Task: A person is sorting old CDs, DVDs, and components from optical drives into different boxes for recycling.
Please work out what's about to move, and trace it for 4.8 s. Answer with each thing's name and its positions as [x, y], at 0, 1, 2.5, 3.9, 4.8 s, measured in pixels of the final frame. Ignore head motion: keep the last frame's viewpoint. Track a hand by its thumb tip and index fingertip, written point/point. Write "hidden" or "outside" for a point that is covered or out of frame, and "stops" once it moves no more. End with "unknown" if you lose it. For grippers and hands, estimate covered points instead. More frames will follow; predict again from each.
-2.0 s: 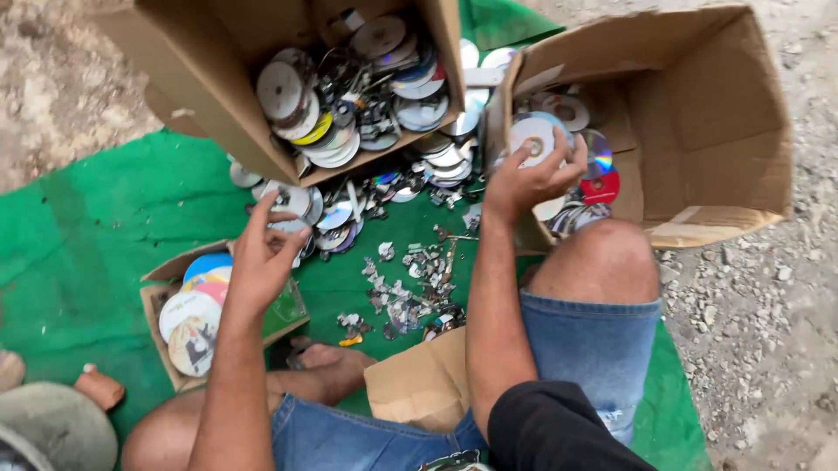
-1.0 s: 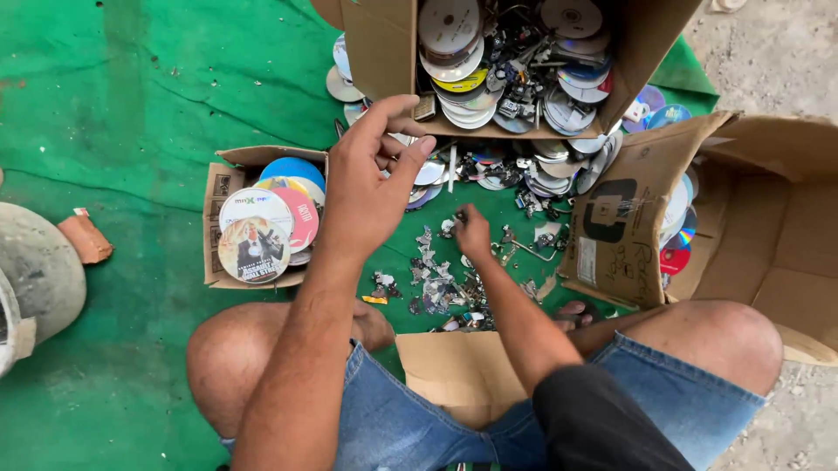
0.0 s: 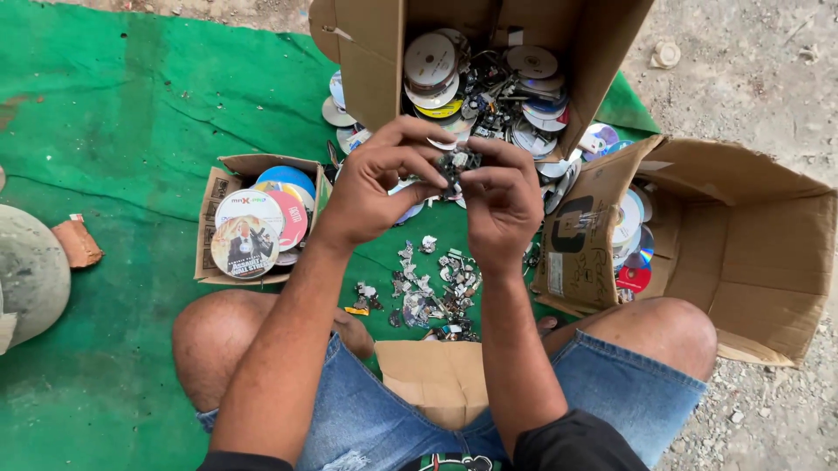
small dark drive component: [454, 162] [309, 237] hidden hidden hidden
small silver metal piece: hidden hidden [465, 167] [645, 203] hidden
left hand: [447, 184]/[449, 179] [219, 127]/[216, 129] [455, 169]/[460, 157] [456, 198]/[459, 182] [448, 149]/[450, 136]
right hand: [463, 169]/[466, 175] [314, 244]/[307, 237] [473, 171]/[478, 160] [638, 205]/[658, 197] [430, 289]/[425, 285]

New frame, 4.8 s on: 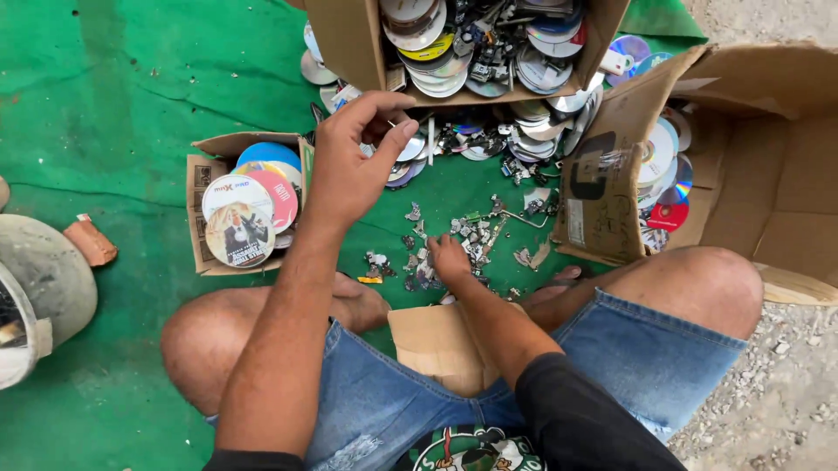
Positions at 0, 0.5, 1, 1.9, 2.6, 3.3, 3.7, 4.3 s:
small dark round part: hidden hidden [449, 201] [418, 156] [292, 234] hidden hidden hidden
small shiny metal plate: hidden hidden hidden hidden hidden hidden [410, 219] [381, 142]
left hand: [414, 120]/[414, 103] [421, 130]/[425, 116] [404, 119]/[404, 105] [405, 141]/[408, 126] [81, 93]/[102, 105] [155, 80]/[170, 91] [175, 81]/[182, 90] [369, 149]/[374, 133]
right hand: [439, 252]/[433, 248] [424, 271]/[397, 248] [433, 207]/[442, 196] [419, 153]/[419, 170] [295, 237]/[292, 228] [391, 276]/[366, 272] [408, 225]/[409, 216] [395, 145]/[393, 128]

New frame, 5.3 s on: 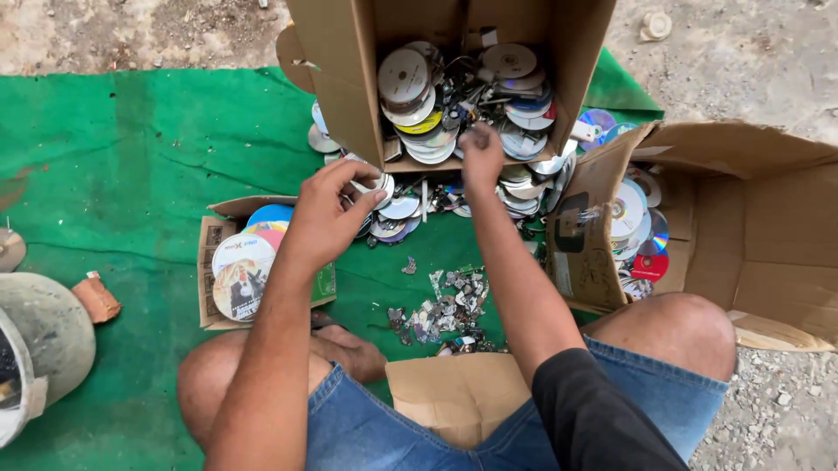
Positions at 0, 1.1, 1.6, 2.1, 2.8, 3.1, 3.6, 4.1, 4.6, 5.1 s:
small gray metal fragment: hidden [395, 195] [403, 213] [671, 187] hidden hidden hidden hidden hidden hidden
purple DVD with white text label: hidden hidden hidden [405, 231] [405, 231] [405, 231] [394, 230] [384, 199] [397, 223] [501, 135]
left hand: [378, 192]/[380, 177] [382, 192]/[382, 192] [388, 206]/[397, 211] [362, 185]/[367, 190] [380, 191]/[384, 193] [369, 183]/[373, 182] [361, 171]/[367, 172] [366, 198]/[352, 172] [371, 198]/[375, 198] [362, 184]/[363, 169]
right hand: [461, 140]/[478, 129] [401, 201]/[409, 185] [408, 213]/[413, 208] [661, 201]/[676, 199] [541, 188]/[538, 184] [426, 247]/[430, 235] [401, 237]/[406, 233] [413, 214]/[415, 204] [446, 198]/[446, 210] [533, 167]/[535, 159]

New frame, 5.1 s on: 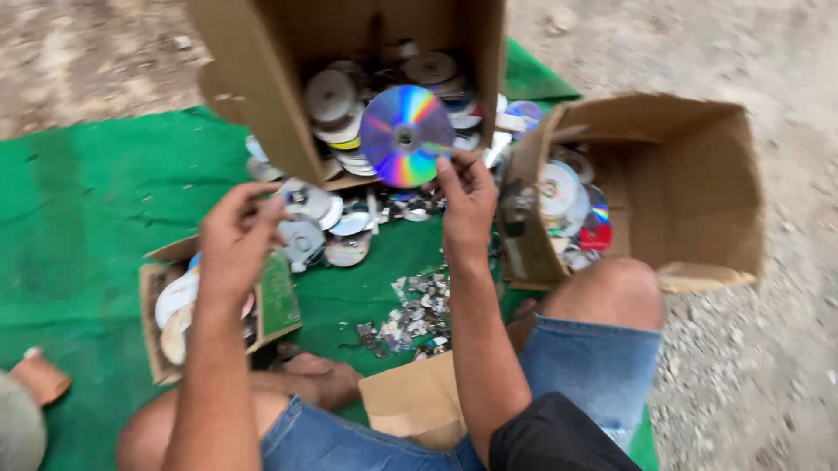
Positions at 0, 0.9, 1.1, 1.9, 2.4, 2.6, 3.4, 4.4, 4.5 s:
purple DVD with white text label: [406, 136] [552, 185] stops
colorful orange and green printed disc: [347, 249] [347, 249] [347, 249] [358, 257] [378, 243] [320, 185] [368, 146] [317, 98] [317, 98]
left hand: [283, 204]/[283, 189] [282, 190]/[281, 181] [229, 173]/[231, 170] [228, 175]/[233, 178] [277, 191]/[272, 187] [300, 200]/[286, 181] [296, 199]/[292, 186] [282, 183]/[282, 178] [281, 184]/[281, 180]
right hand: [446, 162]/[448, 154] [458, 175]/[464, 168] [376, 234]/[372, 228] [384, 254]/[388, 247] [399, 236]/[406, 231] [376, 196]/[375, 180] [390, 159]/[395, 151] [399, 257]/[400, 252] [404, 256]/[406, 251]

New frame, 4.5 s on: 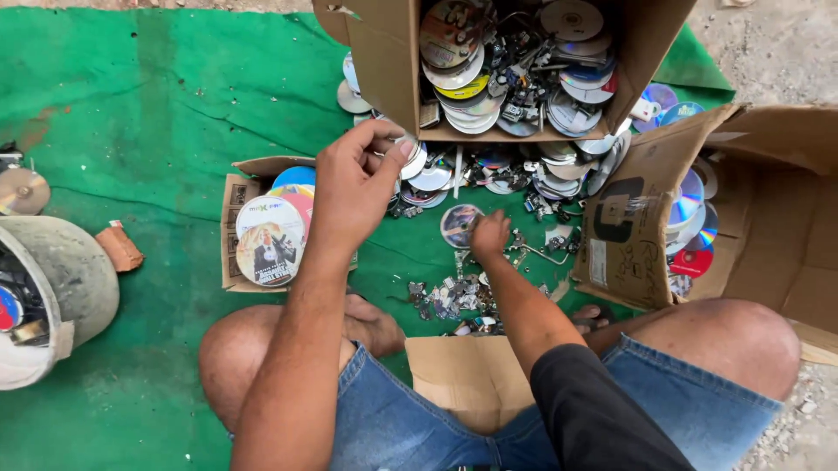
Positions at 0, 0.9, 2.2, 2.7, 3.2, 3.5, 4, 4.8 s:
dark blue movie DVD: [462, 226] [470, 166] [257, 213] [289, 252] [280, 254] stops
pale gray disc with handwriting: hidden [462, 240] [462, 240] [462, 240] [464, 238] [463, 215] [524, 260] [595, 200]
left hand: [403, 146]/[402, 140] [414, 166]/[400, 143] [215, 218]/[218, 213] [282, 223]/[250, 211] [386, 229]/[368, 203] [427, 223]/[405, 224] [461, 242]/[457, 220] [475, 200]/[479, 182]
right hand: [471, 231]/[475, 227] [501, 179]/[510, 170] [450, 198]/[450, 178] [469, 249]/[490, 217] [468, 243]/[488, 219] [467, 216]/[472, 204] [522, 263]/[502, 262] [589, 212]/[605, 187]

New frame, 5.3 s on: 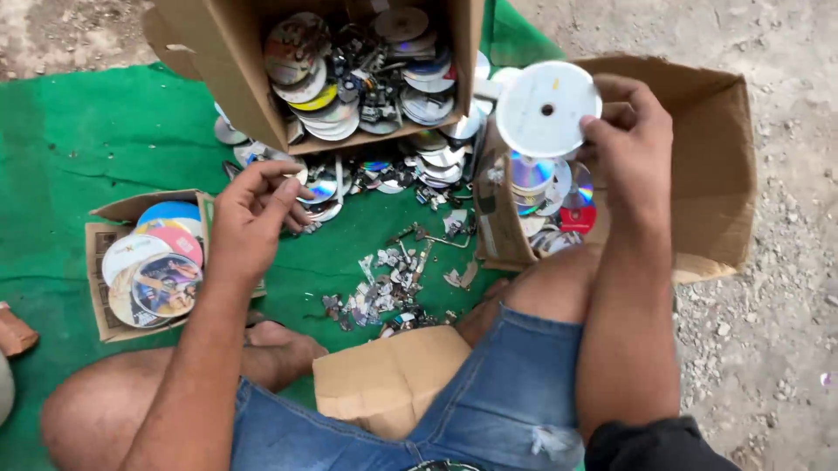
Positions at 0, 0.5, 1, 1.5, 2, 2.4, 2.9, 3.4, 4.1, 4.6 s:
pale gray disc with handwriting: [547, 110] [529, 165] [527, 162] [527, 162] [527, 162] [527, 162] [527, 162] [527, 162] hidden hidden
white disc with silver back: hidden hidden hidden hidden [337, 224] [296, 161] [316, 176] [378, 93] [491, 150] [491, 150]
left hand: [295, 185]/[298, 174] [335, 202]/[340, 195] [253, 177]/[260, 166] [123, 184]/[134, 171] [143, 177]/[151, 166] [264, 179]/[249, 157] [279, 169]/[284, 174] [309, 170]/[305, 155] [289, 166]/[288, 154] [258, 162]/[258, 152]
right hand: [579, 119]/[595, 79] [556, 162]/[550, 161] [392, 181]/[384, 180] [333, 215]/[354, 202] [357, 231]/[358, 224] [350, 181]/[355, 164] [379, 168]/[365, 170] [403, 117]/[407, 115] [391, 194]/[387, 196] [379, 266]/[376, 259]

